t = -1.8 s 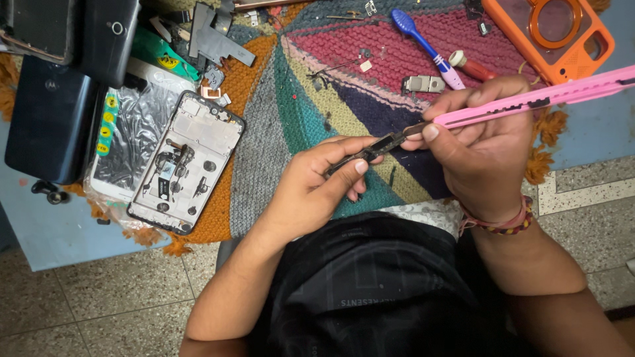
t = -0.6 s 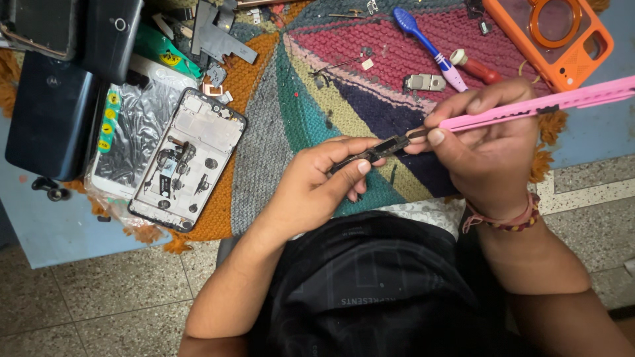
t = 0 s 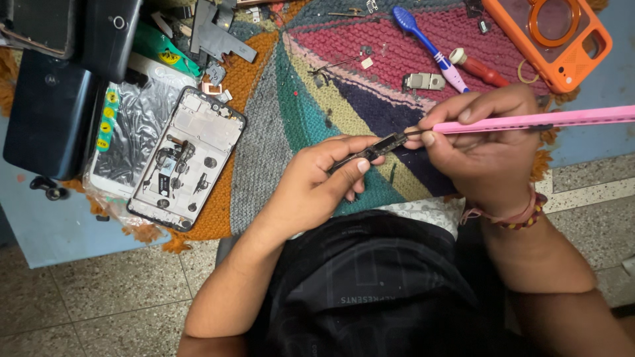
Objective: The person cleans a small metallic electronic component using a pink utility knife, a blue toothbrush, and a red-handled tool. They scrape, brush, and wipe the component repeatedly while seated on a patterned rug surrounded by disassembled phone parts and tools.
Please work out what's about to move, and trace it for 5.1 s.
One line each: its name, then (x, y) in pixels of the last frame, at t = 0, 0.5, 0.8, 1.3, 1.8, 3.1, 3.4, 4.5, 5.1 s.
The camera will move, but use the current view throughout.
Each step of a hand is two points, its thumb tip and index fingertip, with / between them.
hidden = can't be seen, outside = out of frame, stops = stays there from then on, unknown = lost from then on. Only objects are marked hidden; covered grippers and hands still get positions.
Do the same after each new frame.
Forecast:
pink utility knife: (536, 121) (533, 113) (531, 107) (493, 168) (491, 169) (483, 177) (470, 192) (476, 191) (478, 190)
left hand: (366, 165)/(383, 144) (368, 167)/(384, 152) (372, 167)/(382, 140) (367, 166)/(378, 143) (362, 168)/(378, 144) (361, 172)/(377, 146) stops
right hand: (430, 132)/(475, 110) (429, 139)/(463, 114) (430, 137)/(460, 112) (424, 153)/(436, 146) (422, 159)/(433, 155) (418, 164)/(432, 157) (420, 172)/(425, 166) (418, 168)/(429, 167) (416, 168)/(427, 165)

